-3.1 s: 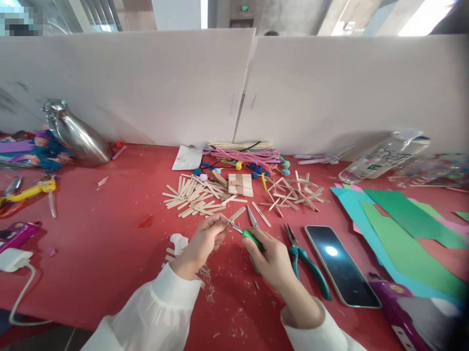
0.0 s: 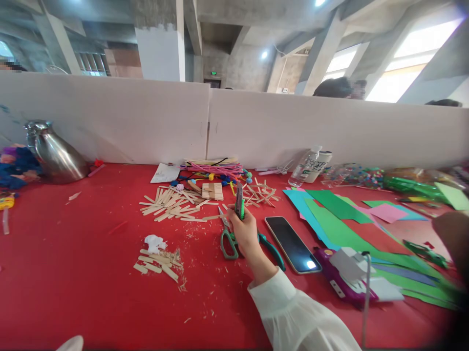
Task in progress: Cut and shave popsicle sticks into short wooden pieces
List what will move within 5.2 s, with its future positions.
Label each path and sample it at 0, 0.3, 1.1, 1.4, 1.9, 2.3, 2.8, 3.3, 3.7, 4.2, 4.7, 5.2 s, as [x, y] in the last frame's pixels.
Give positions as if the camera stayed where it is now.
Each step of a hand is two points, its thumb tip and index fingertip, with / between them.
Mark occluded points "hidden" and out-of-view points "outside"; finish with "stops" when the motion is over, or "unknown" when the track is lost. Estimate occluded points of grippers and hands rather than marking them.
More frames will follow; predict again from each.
green utility knife: [240, 205] [236, 204] [216, 222] [214, 223] [215, 224] [215, 224] [218, 224] [218, 224] [221, 222] [214, 223] [213, 224] [213, 230]
wooden popsicle stick: hidden [220, 211] [201, 203] stops
right hand: [228, 208]/[228, 208] [224, 209]/[225, 213] [210, 224]/[211, 228] [210, 224]/[209, 230] [211, 225]/[211, 228] [210, 226]/[212, 228] [213, 227]/[215, 226] [213, 228]/[215, 226] [216, 223]/[217, 229] [214, 226]/[219, 238] [214, 225]/[221, 239] [211, 223]/[215, 241]

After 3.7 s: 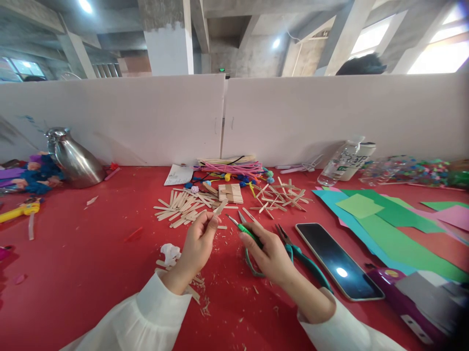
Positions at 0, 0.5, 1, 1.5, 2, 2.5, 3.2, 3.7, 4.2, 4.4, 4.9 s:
green utility knife: [246, 231] [239, 233] [238, 234] [238, 241] [239, 242] [253, 226] [249, 226] [251, 223] [265, 219] [258, 223] [256, 226]
wooden popsicle stick: [219, 210] [216, 210] [218, 210] [218, 210] [218, 210] [228, 219] [236, 233] [240, 232] [233, 224] [239, 233] [236, 246]
left hand: [217, 217]/[217, 226] [214, 218]/[215, 220] [214, 218]/[217, 222] [216, 219]/[216, 225] [217, 218]/[217, 223] [227, 227]/[225, 227] [231, 246]/[240, 237] [231, 245]/[244, 240] [236, 232]/[233, 234] [244, 240]/[240, 241] [240, 248]/[239, 247]
right hand: [241, 233]/[241, 239] [239, 236]/[246, 251] [239, 236]/[249, 252] [236, 234]/[240, 255] [236, 233]/[235, 252] [243, 232]/[247, 235] [240, 234]/[243, 241] [242, 239]/[247, 243] [250, 225]/[249, 225] [242, 227]/[244, 235] [240, 232]/[244, 242]

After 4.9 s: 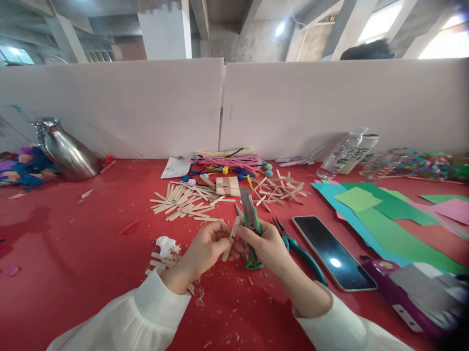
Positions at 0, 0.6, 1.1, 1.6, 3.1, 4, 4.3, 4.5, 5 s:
green utility knife: [251, 218] [259, 214] [246, 230] [243, 230] [243, 228] [240, 229] [240, 229] [240, 229] [238, 233]
wooden popsicle stick: [231, 239] [238, 224] [219, 205] [223, 209] [221, 207] [221, 210] [221, 209] [221, 209] [219, 213]
left hand: [235, 241]/[233, 239] [237, 231]/[232, 242] [212, 213]/[209, 217] [213, 218]/[209, 220] [211, 214]/[207, 215] [208, 214]/[203, 215] stops
right hand: [235, 225]/[239, 235] [242, 218]/[246, 230] [237, 232]/[248, 243] [236, 233]/[246, 241] [234, 230]/[242, 237] [234, 232]/[240, 237] [233, 232]/[240, 238] [233, 233]/[240, 240] [233, 233]/[241, 243]

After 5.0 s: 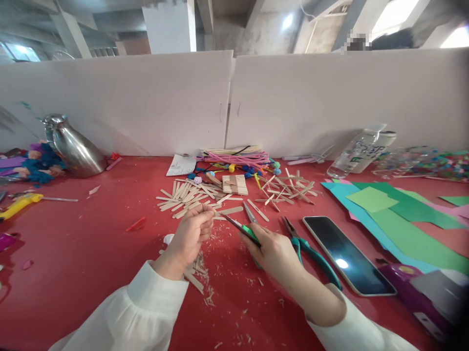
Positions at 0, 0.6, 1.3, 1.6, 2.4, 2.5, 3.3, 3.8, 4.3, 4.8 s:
right hand: [243, 232]/[251, 242] [244, 232]/[251, 238] [244, 232]/[252, 237] [243, 232]/[250, 236] [241, 234]/[247, 241] [240, 234]/[247, 241] [242, 232]/[250, 244] [242, 232]/[248, 240] [241, 233]/[247, 241] [250, 228]/[247, 225]

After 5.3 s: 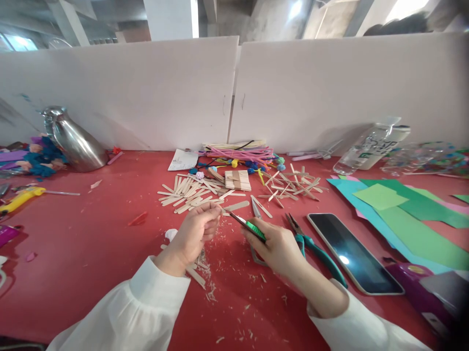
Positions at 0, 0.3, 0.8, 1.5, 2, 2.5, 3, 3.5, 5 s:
wooden popsicle stick: [234, 207] [235, 211] [232, 203] [233, 202] [233, 203] [239, 216] [241, 239] [232, 223] [227, 197]
left hand: [223, 210]/[215, 216] [222, 210]/[213, 218] [224, 212]/[215, 218] [225, 209]/[218, 221] [230, 215]/[230, 223] [244, 234]/[238, 238] [241, 222]/[234, 230] [229, 212]/[224, 219] [219, 208]/[222, 212]
right hand: [245, 228]/[248, 236] [246, 229]/[245, 233] [251, 224]/[247, 223] [248, 224]/[251, 233] [249, 223]/[253, 231] [244, 227]/[246, 236] [241, 236]/[248, 248] [243, 232]/[247, 236] [250, 233]/[242, 223]

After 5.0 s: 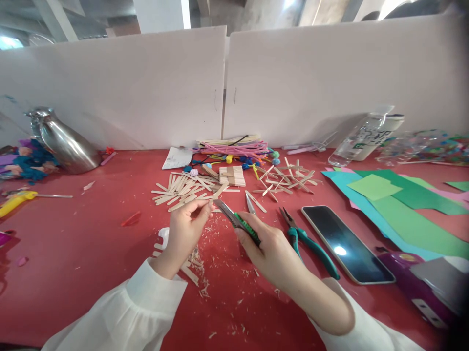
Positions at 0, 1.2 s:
green utility knife: [242, 224] [238, 236]
wooden popsicle stick: [218, 194] [196, 194]
left hand: [210, 206]/[213, 209] [198, 196]/[198, 195]
right hand: [241, 229]/[233, 220] [234, 237]/[228, 228]

